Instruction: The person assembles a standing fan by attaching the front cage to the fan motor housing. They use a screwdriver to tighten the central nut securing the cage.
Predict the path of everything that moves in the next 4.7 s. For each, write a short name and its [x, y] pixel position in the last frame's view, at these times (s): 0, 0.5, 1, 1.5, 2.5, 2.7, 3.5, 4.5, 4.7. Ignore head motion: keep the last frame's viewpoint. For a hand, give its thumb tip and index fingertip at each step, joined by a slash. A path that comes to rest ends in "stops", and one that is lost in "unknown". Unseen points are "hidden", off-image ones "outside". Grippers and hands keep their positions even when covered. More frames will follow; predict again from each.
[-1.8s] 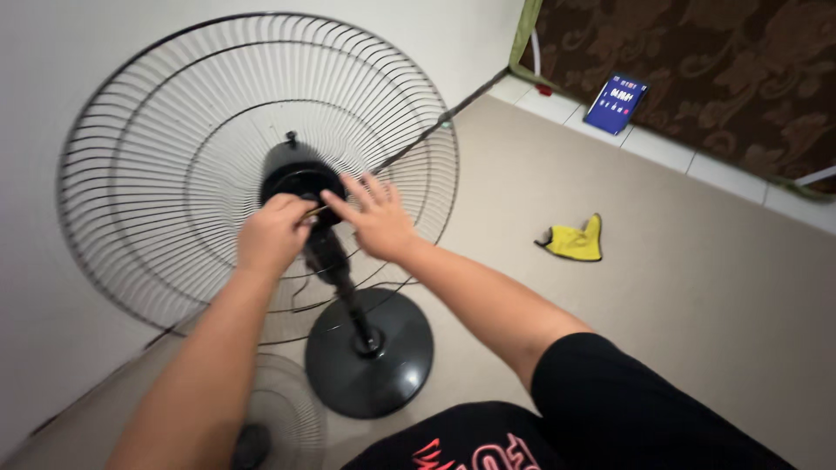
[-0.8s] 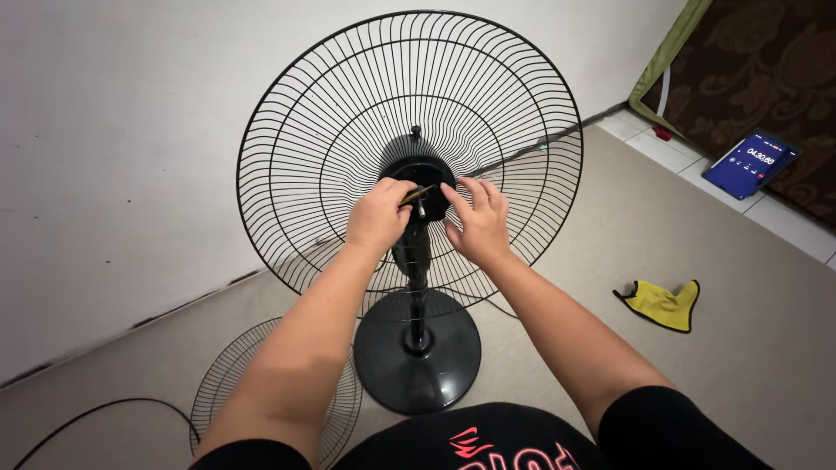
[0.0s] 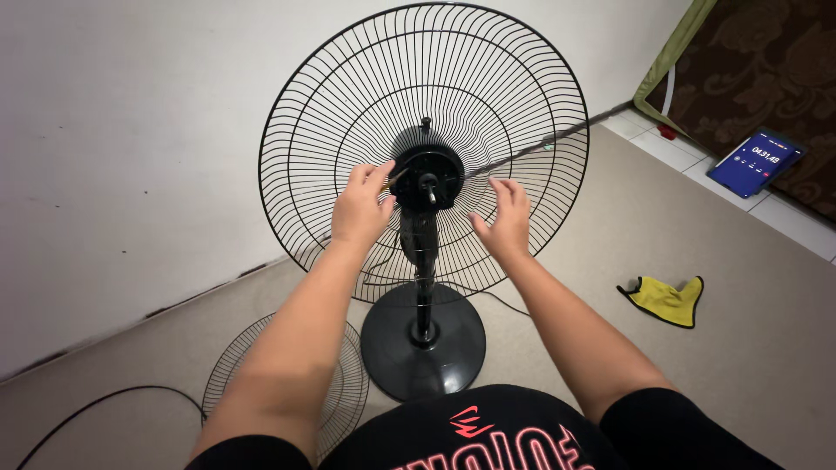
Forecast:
small yellow screwdriver: [391, 181] [397, 185] [383, 192] [362, 188] [364, 184] [366, 174] [362, 184] stops
left hand: [393, 200]/[390, 166] [402, 201]/[398, 174] [394, 203]/[390, 177] [379, 201]/[362, 167] [377, 199]/[359, 157] [378, 190]/[363, 147] [373, 201]/[355, 161] stops
right hand: [471, 216]/[490, 181] [436, 213]/[443, 179] [433, 216]/[444, 177] [437, 219]/[476, 171] [430, 213]/[460, 158] [428, 211]/[464, 158] [434, 208]/[456, 150] stops

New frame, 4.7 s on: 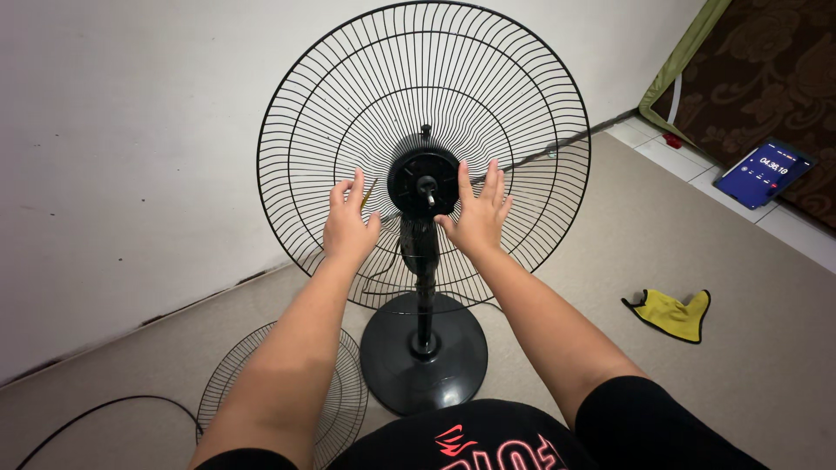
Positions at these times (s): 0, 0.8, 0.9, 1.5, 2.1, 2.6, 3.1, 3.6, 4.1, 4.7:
black wire fan cage: [425, 158] [413, 162] [411, 162] [413, 162] [419, 172] [437, 142] [427, 139] [391, 143] [374, 153] [335, 178]
black standing fan body: [419, 244] [419, 244] [419, 244] [419, 244] [419, 244] [432, 228] [437, 222] [418, 229] [428, 234] [423, 236]
small yellow screwdriver: [364, 200] [423, 198] [419, 200] [424, 195] [427, 199] [432, 174] [407, 176] [369, 179] [352, 188] [347, 181]
left hand: [376, 216]/[358, 170] [434, 216]/[423, 183] [431, 208]/[422, 183] [425, 204]/[423, 187] [421, 209]/[421, 193] [442, 186]/[429, 167] [430, 173]/[411, 161] [400, 178]/[381, 166] [389, 188]/[372, 172] [380, 184]/[363, 168]
right hand: [437, 221]/[463, 162] [430, 226]/[463, 175] [433, 233]/[462, 178] [439, 242]/[462, 186] [431, 242]/[464, 189] [479, 217]/[494, 171] [512, 126]/[501, 125] [408, 203]/[383, 181] [404, 205]/[393, 183] [419, 217]/[419, 199]

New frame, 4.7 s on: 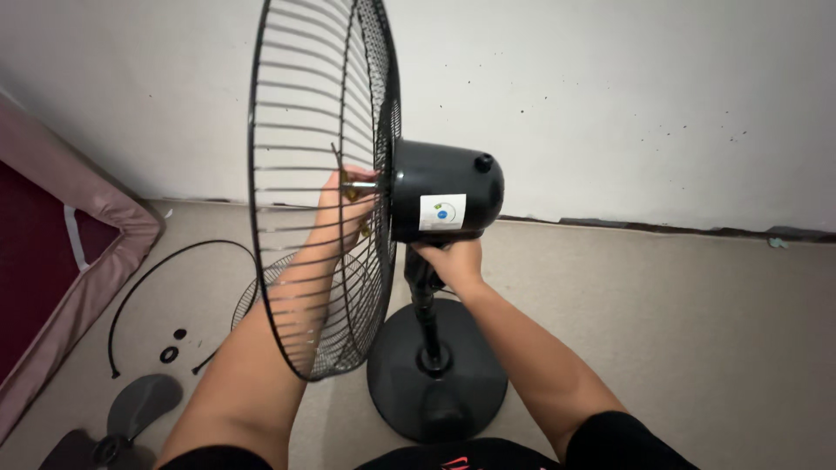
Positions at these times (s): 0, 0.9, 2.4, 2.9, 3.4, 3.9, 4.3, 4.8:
black wire fan cage: [333, 176] [365, 165] [404, 174] [413, 169] [435, 157] [451, 155] stops
black standing fan body: [423, 264] [420, 253] [421, 259] [429, 265] [418, 246] [418, 240] [409, 247] [376, 253]
small yellow screwdriver: [346, 183] [354, 173] [361, 177] [362, 182] [369, 185] [389, 190] [389, 195] [403, 202]
left hand: [381, 196]/[370, 174] [384, 179]/[371, 156] [397, 180]/[380, 159] [405, 190]/[385, 171] [415, 187]/[392, 174] [424, 194]/[406, 176] [415, 201]/[409, 179] [424, 215]/[422, 180]
right hand: [413, 245]/[427, 226] [490, 184]/[492, 145] [444, 226]/[424, 220] [425, 213]/[417, 195] [416, 259]/[422, 205] [421, 238]/[428, 185] [425, 252]/[435, 207] [486, 319]/[490, 307]

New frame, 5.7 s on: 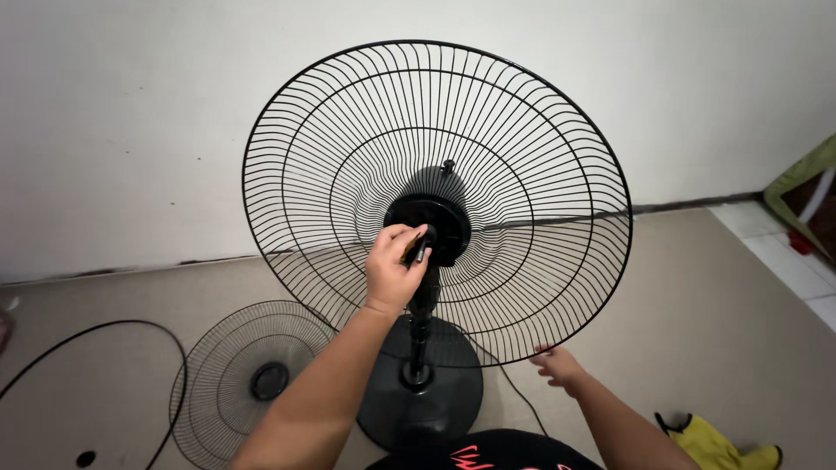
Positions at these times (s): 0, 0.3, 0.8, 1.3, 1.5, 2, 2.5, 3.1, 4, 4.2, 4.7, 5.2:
black wire fan cage: [435, 206] [414, 206] [391, 203] [400, 200] [412, 191] [444, 183] stops
black standing fan body: [425, 290] [344, 298] [308, 296] [330, 284] stops
small yellow screwdriver: [414, 248] [393, 253] [372, 247] [364, 243] [356, 243] [266, 244] [273, 230] [273, 229] [274, 231] [275, 232] [274, 215] [279, 233]
left hand: [427, 249]/[422, 225] [398, 259]/[400, 233] [379, 257]/[384, 229] [377, 247]/[377, 220] [369, 246]/[367, 223] [288, 232]/[263, 209] [287, 229]/[282, 213] [286, 226]/[284, 210] [288, 230]/[286, 215] [288, 231]/[287, 215] [286, 214]/[285, 200] [294, 232]/[291, 220]
right hand: [529, 358]/[532, 351] [502, 371]/[512, 367] [477, 411]/[490, 409] [446, 293]/[448, 278] [435, 248]/[444, 224] [439, 238]/[462, 210] [437, 240]/[463, 209] [437, 234]/[461, 205] [428, 234]/[437, 227] [431, 229]/[439, 229] stops

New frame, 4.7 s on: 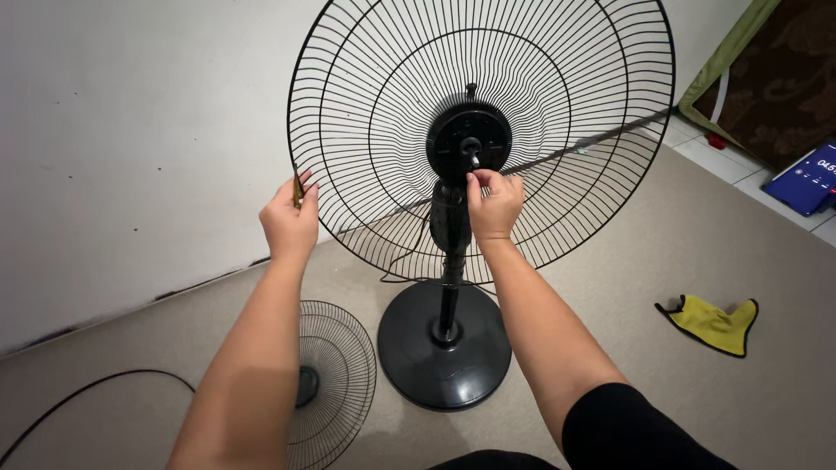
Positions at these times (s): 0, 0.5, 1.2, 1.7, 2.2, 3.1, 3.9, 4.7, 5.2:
black wire fan cage: [477, 125] [473, 124] [469, 123] [471, 121] [474, 116] [466, 114] stops
small yellow screwdriver: [298, 191] [301, 212] [288, 190] [286, 191] [290, 197] [292, 217] [277, 183] stops
left hand: [312, 187]/[306, 172] [319, 207]/[311, 196] [304, 188]/[297, 175] [304, 187]/[298, 176] [310, 189]/[302, 178] [314, 209]/[306, 196] [298, 180]/[293, 168] stops
right hand: [469, 175]/[473, 177] [466, 174]/[471, 177] [465, 195]/[470, 177] [472, 207]/[461, 173] [453, 206]/[465, 167] [453, 207]/[468, 164] [451, 215]/[462, 168] [454, 218]/[461, 168] [446, 184]/[474, 134]

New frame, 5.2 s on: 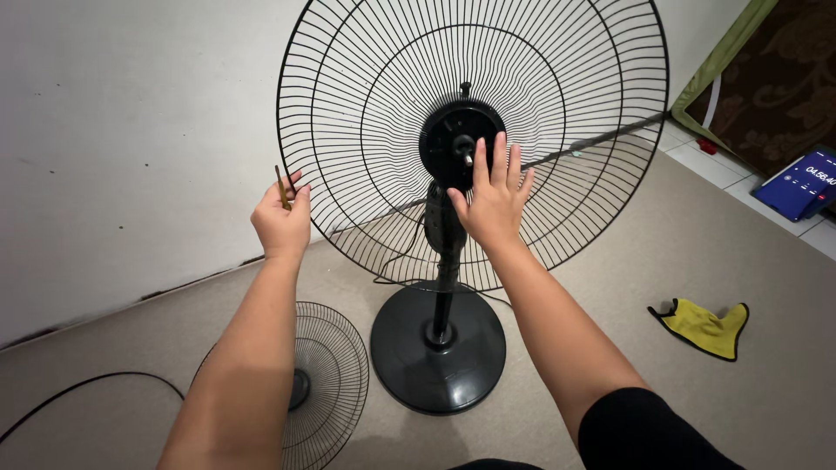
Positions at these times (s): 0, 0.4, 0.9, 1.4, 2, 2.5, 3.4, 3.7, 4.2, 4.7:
small yellow screwdriver: [282, 189] [279, 191] [395, 191] [438, 186] [439, 186] [439, 185] [441, 189] [435, 193] [437, 212] [383, 263]
left hand: [303, 187]/[297, 176] [304, 188]/[295, 175] [384, 192]/[403, 160] [409, 190]/[439, 152] [409, 193]/[435, 151] [411, 192]/[437, 151] [410, 199]/[440, 155] [412, 204]/[434, 158] [427, 218]/[438, 169] [385, 271]/[381, 226]
right hand: [450, 192]/[481, 143] [449, 193]/[480, 140] [448, 192]/[478, 140] [449, 196]/[478, 143] [449, 194]/[479, 145] [450, 195]/[480, 146] [449, 195]/[479, 146] [445, 199]/[482, 143] [457, 208]/[505, 151] [439, 229]/[477, 169]

